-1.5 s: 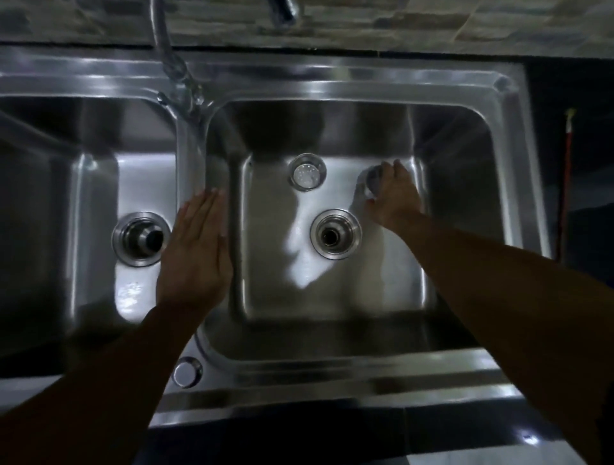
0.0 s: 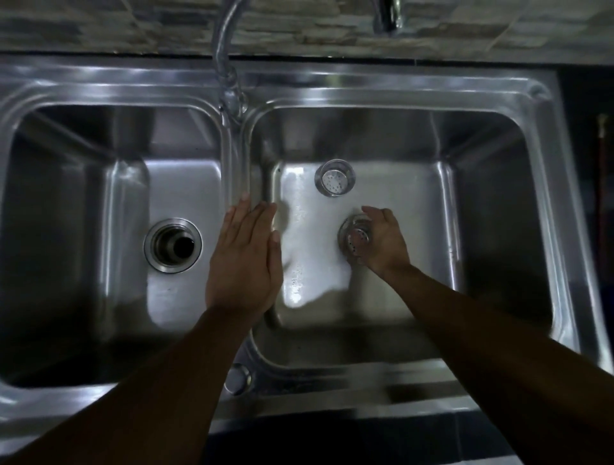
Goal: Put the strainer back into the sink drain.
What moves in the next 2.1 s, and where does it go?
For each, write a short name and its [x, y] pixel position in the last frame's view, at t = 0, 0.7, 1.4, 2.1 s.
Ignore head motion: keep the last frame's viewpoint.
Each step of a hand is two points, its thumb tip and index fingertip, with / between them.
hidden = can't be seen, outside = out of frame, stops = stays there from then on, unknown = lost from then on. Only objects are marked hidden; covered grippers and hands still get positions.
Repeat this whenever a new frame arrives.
round metal sink strainer: [335, 178] [332, 183] [268, 227] [163, 242]
left hand: [270, 232]/[268, 206] [271, 230]/[268, 201] [151, 258]/[148, 206] [22, 275]/[23, 240]
right hand: [353, 233]/[364, 208] [323, 201]/[341, 163] [250, 254]/[269, 207] [157, 266]/[156, 222]

